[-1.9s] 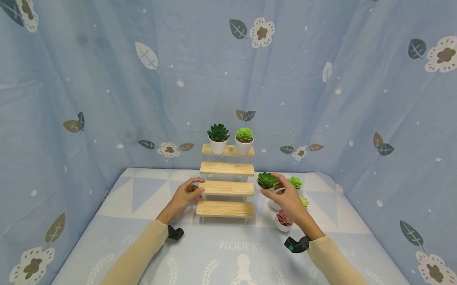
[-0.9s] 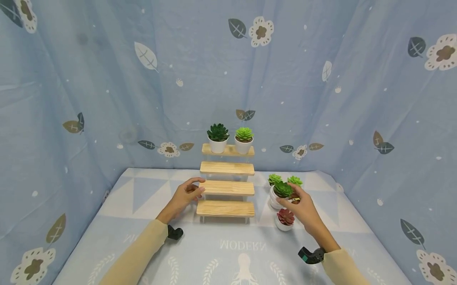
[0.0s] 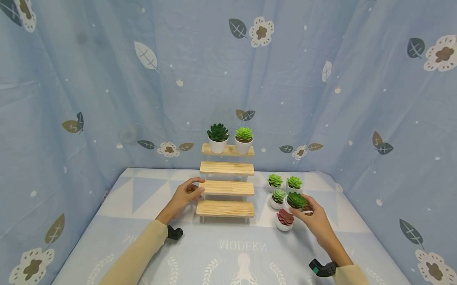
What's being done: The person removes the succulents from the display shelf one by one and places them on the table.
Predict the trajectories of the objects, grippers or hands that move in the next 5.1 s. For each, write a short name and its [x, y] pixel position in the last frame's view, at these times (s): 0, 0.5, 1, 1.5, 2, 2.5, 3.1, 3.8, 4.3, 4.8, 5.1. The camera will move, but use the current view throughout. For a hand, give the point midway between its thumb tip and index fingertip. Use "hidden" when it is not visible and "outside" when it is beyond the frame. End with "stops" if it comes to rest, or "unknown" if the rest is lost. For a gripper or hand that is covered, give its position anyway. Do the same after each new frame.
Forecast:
small dark green succulent in white pot: [296, 203] [302, 210] [307, 216] [310, 220] [310, 223] stops
right hand: [292, 200] [299, 207] [305, 213] [309, 219] [308, 221] [308, 223] [310, 220] [307, 191] [292, 174] [276, 161] [266, 154]

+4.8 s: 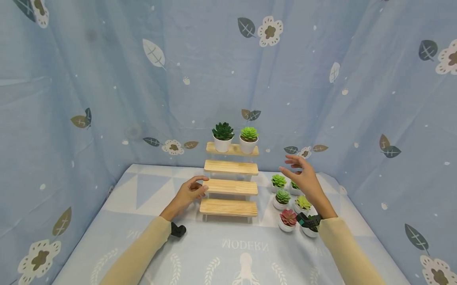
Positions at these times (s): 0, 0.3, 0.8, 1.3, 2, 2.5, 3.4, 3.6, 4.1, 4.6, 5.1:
large light green succulent in white pot: [248, 140] [248, 140] [248, 140] [248, 140] [249, 140] [249, 140] [250, 143] [251, 145] [251, 151] [250, 160] [249, 169]
right hand: [281, 161] [271, 155] [259, 147] [253, 141] [247, 137] [246, 139] [248, 141] [249, 143] [249, 150] [248, 159] [247, 168]

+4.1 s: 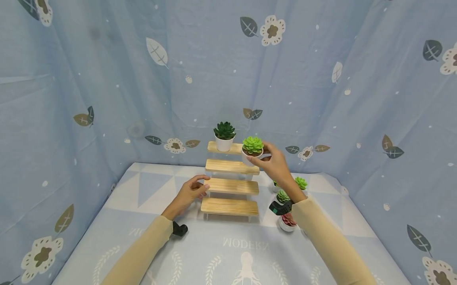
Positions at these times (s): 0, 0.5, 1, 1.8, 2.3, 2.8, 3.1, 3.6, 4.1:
large light green succulent in white pot: [252, 150] [251, 159] [250, 169] [245, 184] [240, 196] [234, 208] [232, 215] [231, 225] [229, 234]
right hand: [251, 149] [249, 159] [249, 168] [244, 183] [239, 195] [234, 208] [231, 214] [229, 223] [228, 233]

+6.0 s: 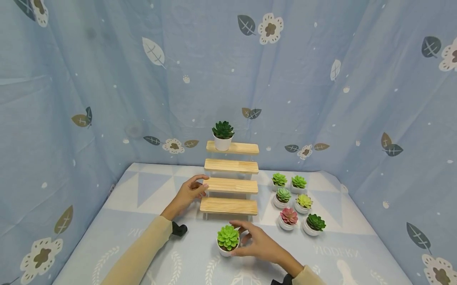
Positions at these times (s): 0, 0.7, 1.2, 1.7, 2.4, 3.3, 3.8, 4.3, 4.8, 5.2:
large dark green succulent in white pot: [223, 136] [223, 136] [223, 136] [223, 136] [223, 136] [223, 136] [222, 135] [225, 136] [227, 140] [231, 144]
right hand: [229, 234] [242, 189] [236, 168] [232, 147] [226, 135] [223, 134] [223, 133] [225, 134] [228, 138] [232, 142]

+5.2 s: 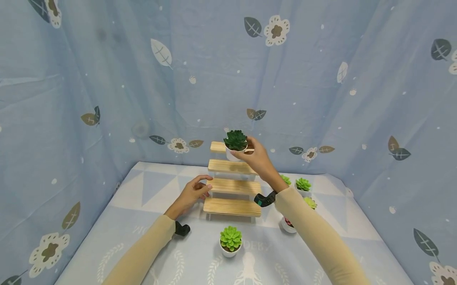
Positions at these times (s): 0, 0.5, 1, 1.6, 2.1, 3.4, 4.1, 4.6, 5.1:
large dark green succulent in white pot: [236, 145] [241, 150] [245, 158] [249, 166] [255, 177] [265, 208] [265, 219] [264, 229] [267, 238]
right hand: [236, 143] [241, 150] [243, 157] [249, 166] [254, 176] [264, 206] [264, 217] [264, 226] [266, 235]

